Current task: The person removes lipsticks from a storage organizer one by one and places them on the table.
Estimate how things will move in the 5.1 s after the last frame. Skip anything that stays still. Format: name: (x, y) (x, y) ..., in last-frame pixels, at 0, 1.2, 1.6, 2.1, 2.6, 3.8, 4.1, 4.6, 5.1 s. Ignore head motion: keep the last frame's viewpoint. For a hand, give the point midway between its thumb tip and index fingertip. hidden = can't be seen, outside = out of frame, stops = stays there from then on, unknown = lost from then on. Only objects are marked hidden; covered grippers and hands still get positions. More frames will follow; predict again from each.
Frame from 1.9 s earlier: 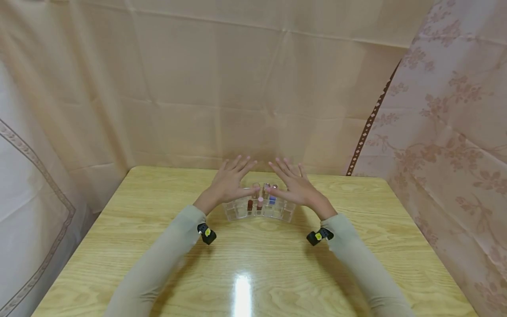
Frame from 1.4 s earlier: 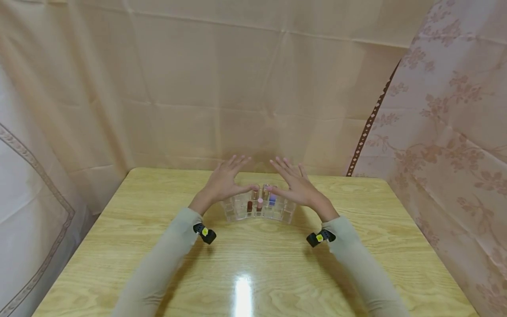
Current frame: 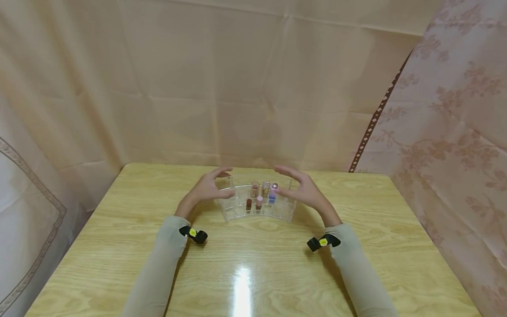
left hand: (235, 182) (232, 185) (232, 185) (228, 185) stops
right hand: (276, 179) (273, 187) stops

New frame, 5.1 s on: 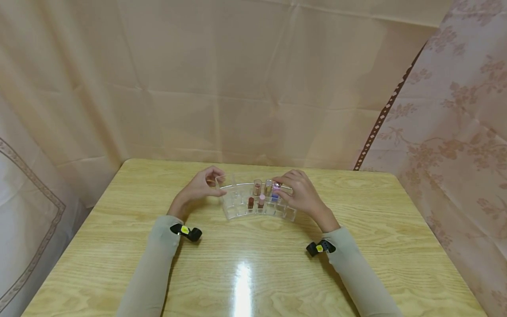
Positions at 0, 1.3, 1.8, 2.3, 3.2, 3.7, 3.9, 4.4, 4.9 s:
pink and blue lipstick: (276, 193) (277, 191) (276, 191) (277, 192) (277, 191) (278, 190) (279, 189) (282, 186) (288, 183)
right hand: (273, 186) (274, 185) (274, 185) (275, 186) (275, 186) (277, 185) (278, 184) (281, 182) (286, 178)

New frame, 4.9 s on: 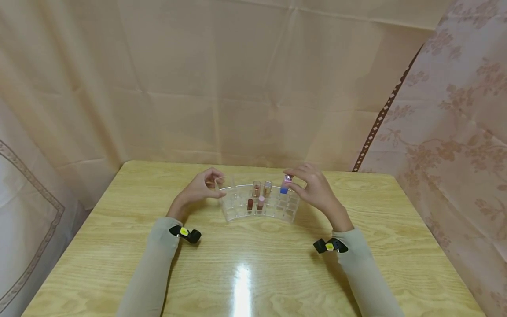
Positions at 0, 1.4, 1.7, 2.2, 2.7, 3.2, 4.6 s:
pink and blue lipstick: (286, 184) (302, 177) (305, 176) (311, 170) (315, 172) (312, 174) (308, 175)
right hand: (285, 179) (303, 171) (306, 170) (313, 165) (317, 167) (313, 167) (308, 169)

